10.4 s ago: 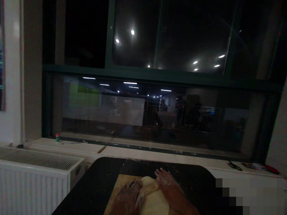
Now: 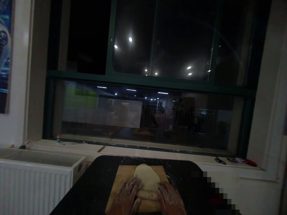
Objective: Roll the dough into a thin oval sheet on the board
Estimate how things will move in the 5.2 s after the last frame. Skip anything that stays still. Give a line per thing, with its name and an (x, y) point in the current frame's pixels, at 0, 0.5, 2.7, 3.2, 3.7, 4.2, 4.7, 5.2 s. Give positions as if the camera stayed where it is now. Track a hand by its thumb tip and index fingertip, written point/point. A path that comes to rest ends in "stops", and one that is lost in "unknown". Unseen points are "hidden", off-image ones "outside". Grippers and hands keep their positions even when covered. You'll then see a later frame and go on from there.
wooden rolling pin: (148, 195) (147, 179) hidden (152, 178) (151, 176) (155, 185) (151, 180) (148, 176)
left hand: (135, 198)/(141, 185) (138, 171)/(138, 163) unknown
right hand: (159, 196)/(155, 190) (158, 169)/(154, 164) unknown

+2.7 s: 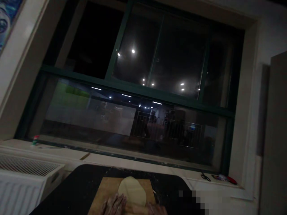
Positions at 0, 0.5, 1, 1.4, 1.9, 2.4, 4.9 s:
wooden rolling pin: hidden (138, 192) (137, 190) (141, 201) (137, 194) (135, 190) (133, 188)

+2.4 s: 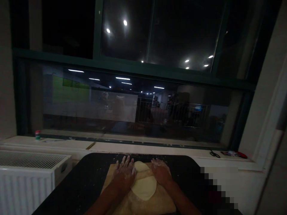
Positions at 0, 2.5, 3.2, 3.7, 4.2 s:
wooden rolling pin: (143, 174) (142, 173) (144, 179) (142, 165) (141, 164)
left hand: (132, 171)/(134, 162) (128, 171)/(132, 164) (134, 184)/(136, 173) (133, 159)/(133, 158) (130, 157)/(132, 153)
right hand: (154, 167)/(150, 163) (153, 166)/(150, 163) (157, 174)/(154, 169) unknown

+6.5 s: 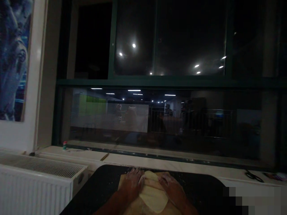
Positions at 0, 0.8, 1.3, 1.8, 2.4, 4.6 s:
wooden rolling pin: (153, 183) (152, 180) (150, 185) (156, 175) (151, 194) (154, 189)
left hand: (142, 177)/(144, 175) (139, 177)/(143, 172) (136, 184)/(140, 174) (147, 168)/(145, 166) (132, 189)/(136, 180) (141, 185)/(144, 177)
right hand: (161, 179)/(159, 176) (164, 187)/(160, 179) (160, 192)/(158, 182) (167, 176)/(164, 172) (165, 199)/(160, 189) (166, 188)/(163, 181)

